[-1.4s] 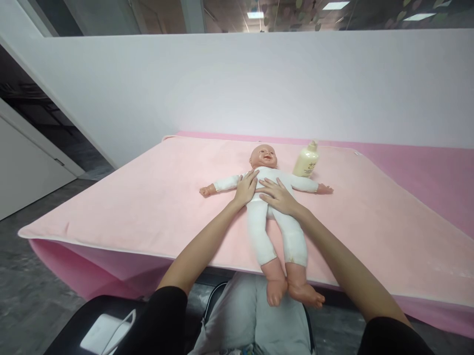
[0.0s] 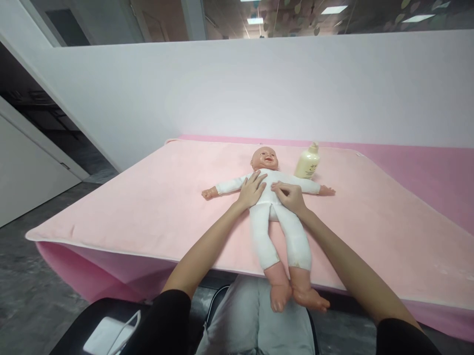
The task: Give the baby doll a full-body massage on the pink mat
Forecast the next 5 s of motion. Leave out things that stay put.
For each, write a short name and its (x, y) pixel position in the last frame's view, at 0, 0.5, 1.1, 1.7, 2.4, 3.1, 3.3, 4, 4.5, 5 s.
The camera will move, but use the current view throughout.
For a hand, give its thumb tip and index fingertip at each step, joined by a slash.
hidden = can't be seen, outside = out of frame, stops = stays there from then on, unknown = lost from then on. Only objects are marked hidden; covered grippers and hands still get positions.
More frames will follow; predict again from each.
left hand: (265, 183)/(267, 175) (258, 181)/(264, 175) (266, 194)/(280, 194) (267, 185)/(270, 177) (254, 182)/(261, 175) (279, 200)/(288, 202) (279, 197)/(286, 195) (268, 185)/(267, 175) (252, 182)/(260, 173) (255, 183)/(263, 176)
right hand: (274, 188)/(268, 191) (263, 194)/(256, 192) (277, 183)/(274, 176) (284, 184)/(278, 183) (263, 193)/(258, 188) (284, 182)/(281, 176) (284, 182)/(281, 176) (282, 184)/(278, 178) (263, 198)/(260, 201) (267, 189)/(263, 183)

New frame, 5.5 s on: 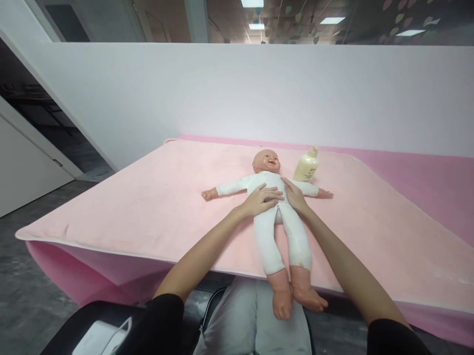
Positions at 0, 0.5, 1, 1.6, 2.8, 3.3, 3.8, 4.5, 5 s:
left hand: (278, 202)/(286, 202) (274, 192)/(276, 183) (251, 187)/(260, 176) (260, 198)/(271, 201) (251, 186)/(261, 177) (252, 190)/(264, 182) (257, 185)/(258, 176) (229, 177)/(225, 185) (199, 175)/(202, 173)
right hand: (285, 184)/(280, 178) (285, 185)/(279, 179) (263, 200)/(256, 201) (278, 186)/(274, 179) (264, 198)/(256, 198) (273, 187)/(273, 178) (291, 183)/(287, 183) (315, 182)/(318, 188) (331, 189)/(333, 189)

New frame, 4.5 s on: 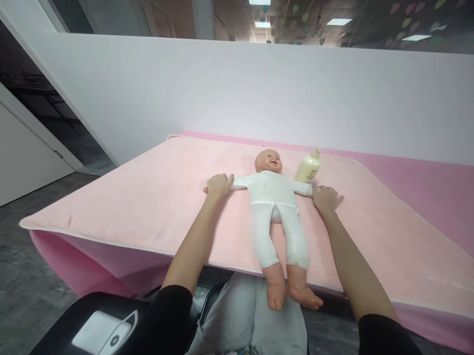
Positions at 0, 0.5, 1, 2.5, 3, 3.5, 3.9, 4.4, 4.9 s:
left hand: (232, 175)/(227, 183) (202, 171)/(205, 170) (248, 174)/(226, 164) unknown
right hand: (316, 184)/(318, 190) (332, 191)/(333, 190) (312, 183)/(331, 183) (310, 183)/(330, 182) (314, 183)/(333, 187) (294, 188)/(303, 169) (293, 190)/(290, 175) (312, 180)/(323, 177) (307, 182)/(312, 181)

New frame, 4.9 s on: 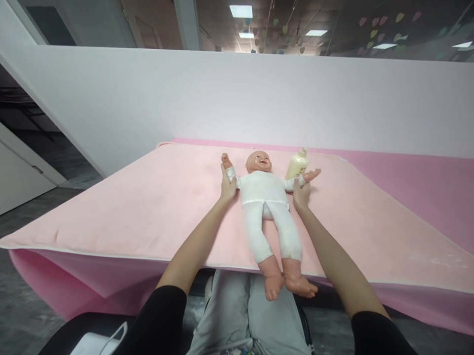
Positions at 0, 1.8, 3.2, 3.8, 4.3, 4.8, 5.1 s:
left hand: (236, 176)/(221, 163) (239, 177)/(226, 163) (242, 181)/(237, 166) (245, 183)/(247, 170) unknown
right hand: (297, 179)/(302, 178) (295, 181)/(299, 175) (292, 183)/(295, 165) (289, 184)/(294, 169) unknown

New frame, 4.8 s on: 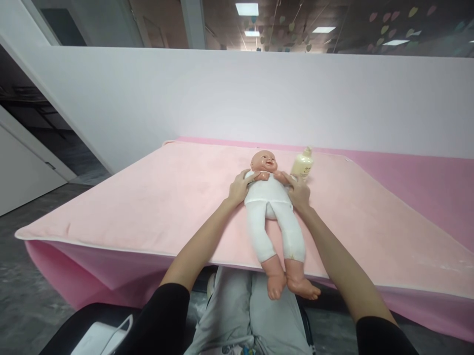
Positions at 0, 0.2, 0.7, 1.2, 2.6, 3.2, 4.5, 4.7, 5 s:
right hand: (292, 186)/(285, 173) (289, 185)/(282, 173) (305, 181)/(317, 172) (295, 183)/(299, 167) (303, 181)/(318, 169) (289, 185)/(289, 169) (294, 185)/(296, 173) (291, 184)/(289, 176) (286, 181)/(283, 178)

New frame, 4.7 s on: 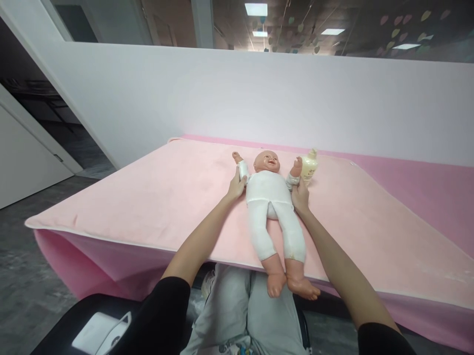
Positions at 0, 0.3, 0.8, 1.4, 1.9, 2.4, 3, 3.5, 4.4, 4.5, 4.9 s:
left hand: (248, 176)/(242, 165) (250, 177)/(251, 171) (249, 177)/(249, 178) (250, 184)/(244, 180) (247, 183)/(250, 178) (247, 175)/(247, 181) (246, 183)/(251, 177) (243, 183)/(244, 181) (247, 175)/(245, 183) (248, 176)/(246, 182) (248, 184)/(250, 177)
right hand: (295, 186)/(292, 177) (289, 182)/(287, 180) (290, 178)/(287, 184) (294, 191)/(295, 186) (294, 189)/(295, 184) (290, 179)/(292, 189) (291, 187)/(290, 183) (294, 191)/(296, 188) (289, 181)/(289, 188) (290, 182)/(289, 187) (291, 190)/(292, 183)

